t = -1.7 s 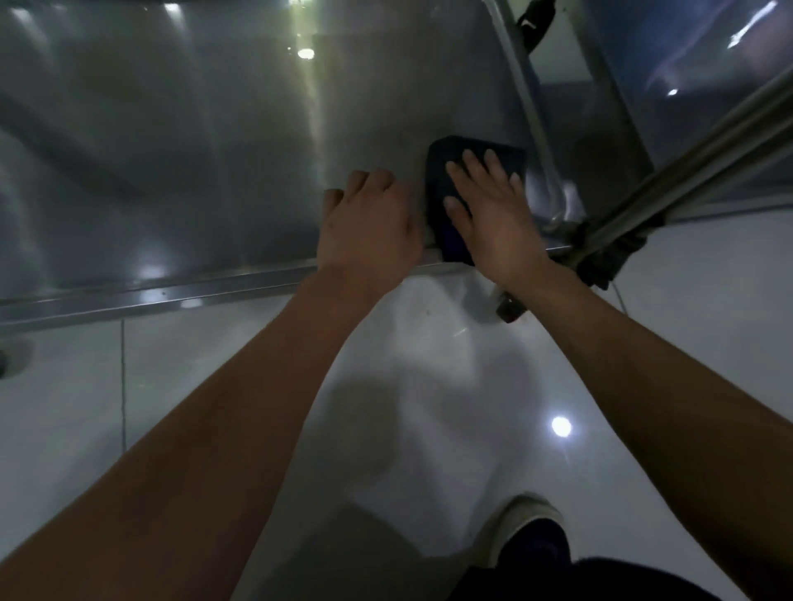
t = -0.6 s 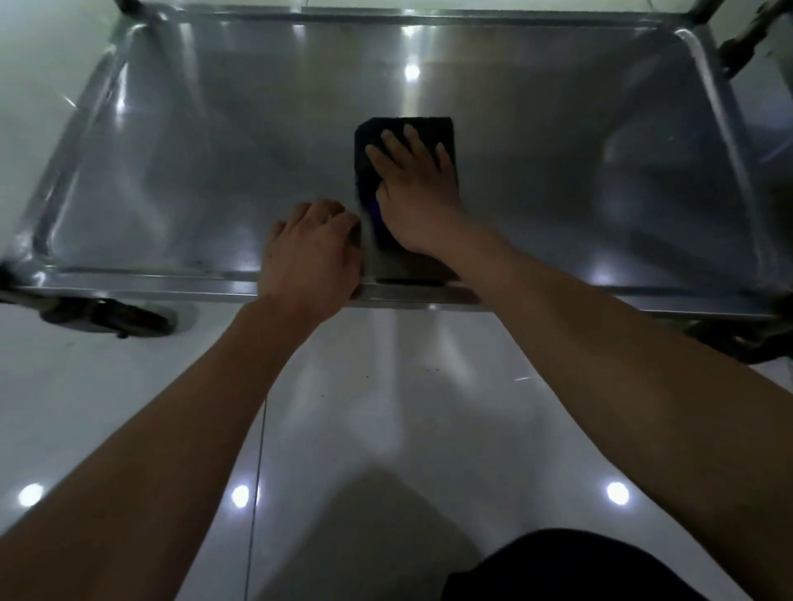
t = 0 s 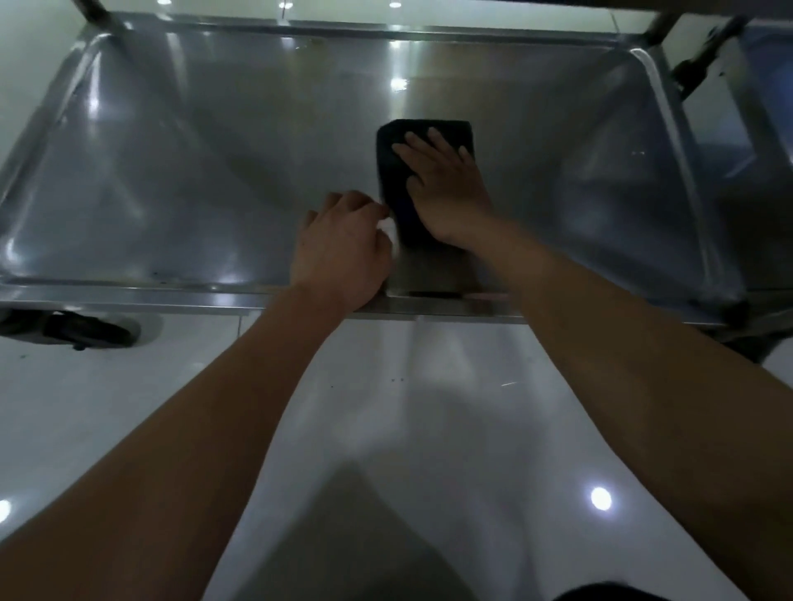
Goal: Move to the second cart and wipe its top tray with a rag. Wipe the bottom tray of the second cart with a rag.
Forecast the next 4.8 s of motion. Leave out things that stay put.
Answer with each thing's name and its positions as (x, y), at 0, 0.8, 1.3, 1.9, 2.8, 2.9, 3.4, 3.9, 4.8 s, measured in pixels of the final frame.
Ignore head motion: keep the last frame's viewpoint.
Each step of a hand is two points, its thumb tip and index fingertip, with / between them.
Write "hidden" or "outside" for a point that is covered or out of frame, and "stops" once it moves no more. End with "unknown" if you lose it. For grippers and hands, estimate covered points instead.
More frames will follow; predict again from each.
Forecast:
dark gray and purple rag: (425, 176) (656, 202) (676, 273) (460, 253) (223, 251) (213, 255) hidden hidden hidden
left hand: (375, 232)/(381, 214) (562, 251)/(560, 253) (553, 261)/(552, 254) (354, 268)/(366, 265) (114, 292)/(141, 293) (112, 320)/(135, 311) unknown
right hand: (413, 177)/(395, 142) (642, 199)/(635, 163) (647, 278)/(666, 240) (429, 264)/(444, 222) (231, 283)/(199, 231) (225, 283)/(195, 239) unknown

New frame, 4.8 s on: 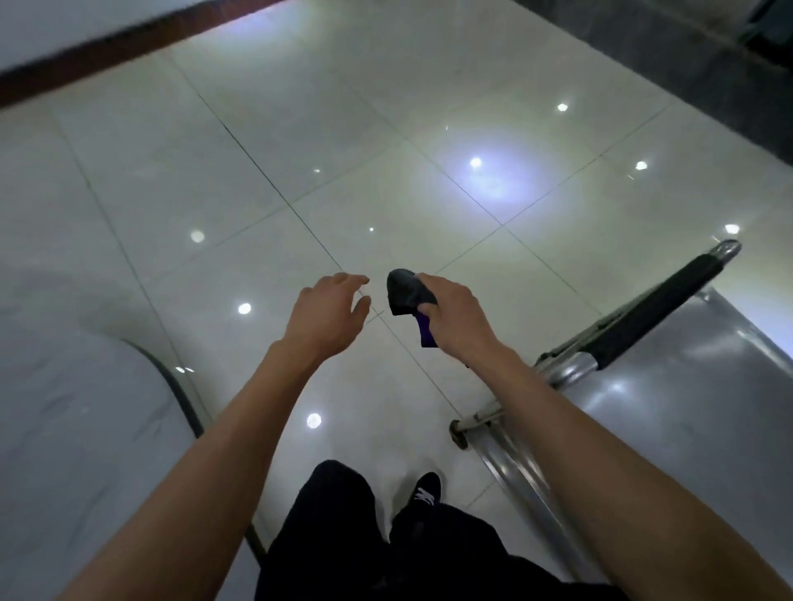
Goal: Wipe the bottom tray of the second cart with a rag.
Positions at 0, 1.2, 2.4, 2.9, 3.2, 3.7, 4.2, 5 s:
dark gray and purple rag: (415, 302) (559, 119) outside outside outside outside outside outside
left hand: (365, 297)/(363, 277) (526, 95)/(529, 93) outside outside outside outside outside outside
right hand: (427, 307)/(414, 280) (568, 127)/(563, 121) outside outside outside outside outside outside

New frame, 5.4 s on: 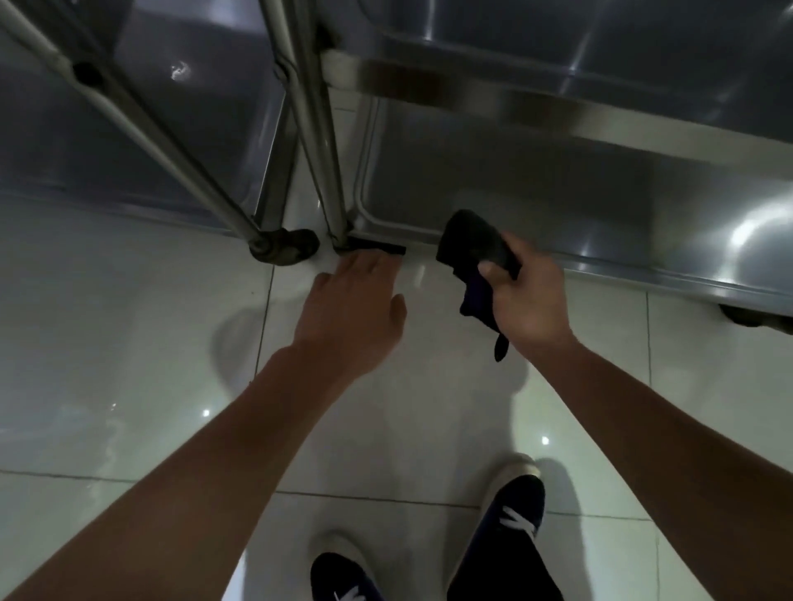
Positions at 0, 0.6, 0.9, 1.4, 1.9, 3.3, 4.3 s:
dark gray and purple rag: (477, 266) (445, 213) (444, 212) (391, 196) (421, 203) (563, 207) (399, 155)
left hand: (397, 294)/(395, 251) (388, 257)/(376, 245) (385, 256)/(377, 241) (376, 260)/(367, 249) (396, 252)/(392, 249) (474, 236)/(472, 218) (404, 220)/(394, 216)
right hand: (489, 264)/(479, 232) (442, 217)/(437, 191) (442, 216)/(439, 185) (386, 206)/(376, 174) (410, 215)/(401, 179) (554, 208)/(556, 178) (392, 156)/(380, 131)

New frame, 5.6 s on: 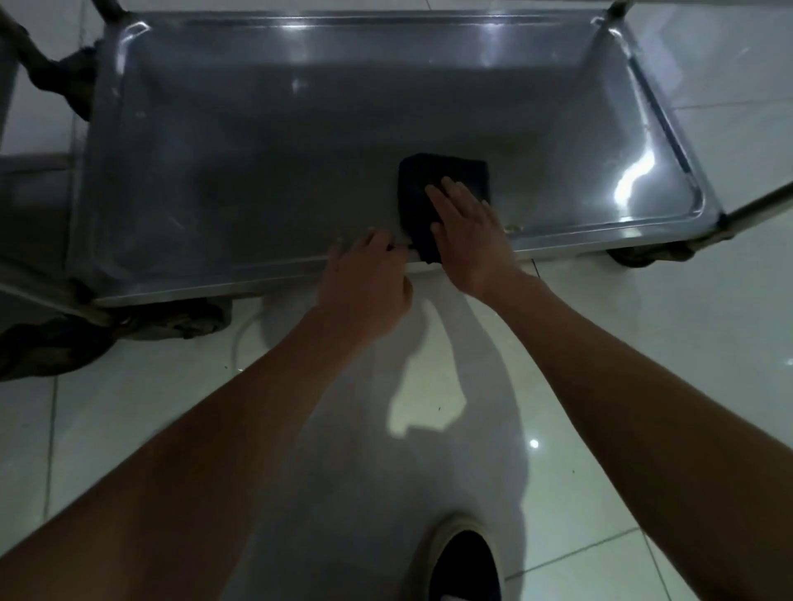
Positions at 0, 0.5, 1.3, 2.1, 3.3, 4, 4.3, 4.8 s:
dark gray and purple rag: (441, 203) (443, 211) (483, 195) (684, 176) (366, 159) (504, 117) (611, 111) (660, 133)
left hand: (401, 274)/(401, 251) (422, 292)/(411, 266) (443, 240)/(441, 236) (603, 219)/(590, 213) (354, 221)/(353, 220) (487, 184)/(478, 188) (579, 172)/(565, 170) (597, 184)/(581, 183)
right hand: (438, 220)/(435, 183) (500, 289)/(490, 247) (462, 207)/(463, 172) (664, 179)/(667, 153) (348, 171)/(336, 138) (489, 116)/(487, 89) (595, 108)/(597, 85) (641, 131)/(644, 106)

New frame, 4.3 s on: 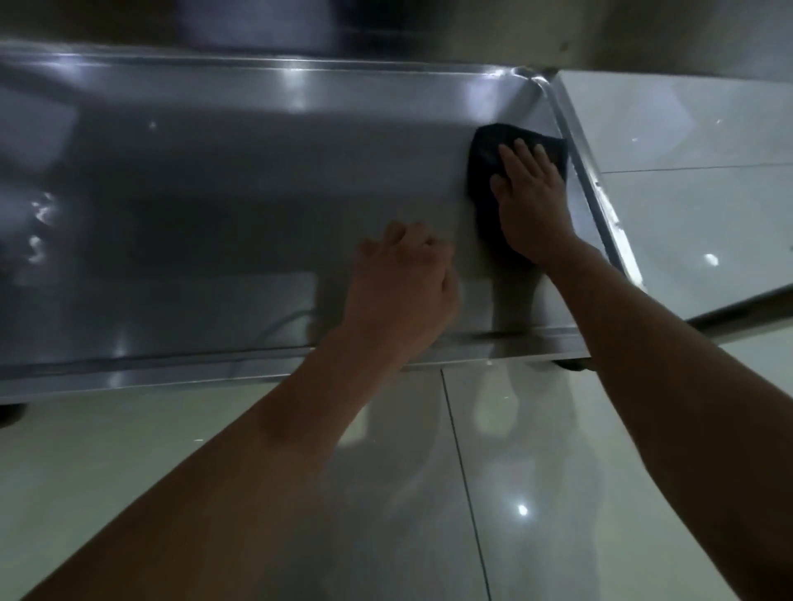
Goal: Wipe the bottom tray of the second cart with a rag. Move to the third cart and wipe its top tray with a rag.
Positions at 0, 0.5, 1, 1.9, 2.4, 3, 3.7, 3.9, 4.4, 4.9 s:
dark gray and purple rag: (515, 182) (576, 214) (586, 296) (146, 310) outside outside hidden hidden hidden hidden
left hand: (442, 267)/(439, 258) (476, 280)/(467, 273) (458, 318)/(455, 299) outside/(9, 346) outside outside unknown
right hand: (498, 177)/(506, 148) (555, 208)/(564, 176) (563, 293)/(574, 256) (133, 319)/(156, 268) outside outside unknown

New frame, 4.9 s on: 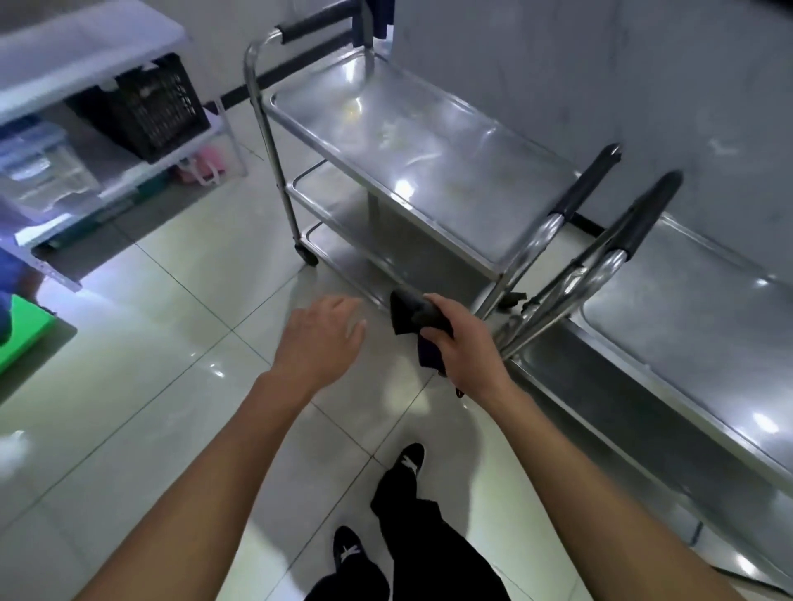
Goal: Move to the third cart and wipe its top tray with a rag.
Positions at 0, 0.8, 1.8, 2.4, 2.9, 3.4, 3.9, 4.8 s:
dark gray and purple rag: (424, 326) (436, 183) (462, 118) (457, 103) (432, 76) (385, 58) (375, 35) (373, 62)
left hand: (360, 320)/(358, 299) (394, 173)/(392, 165) (427, 111)/(429, 110) (431, 102)/(434, 101) (408, 82)/(412, 82) (361, 58)/(363, 57) (348, 56)/(351, 55) (342, 70)/(346, 67)
right hand: (428, 330)/(423, 296) (438, 184)/(434, 163) (464, 120)/(466, 109) (459, 102)/(465, 96) (433, 76)/(440, 69) (386, 57)/(391, 51) (374, 34)/(386, 31) (361, 62)/(366, 56)

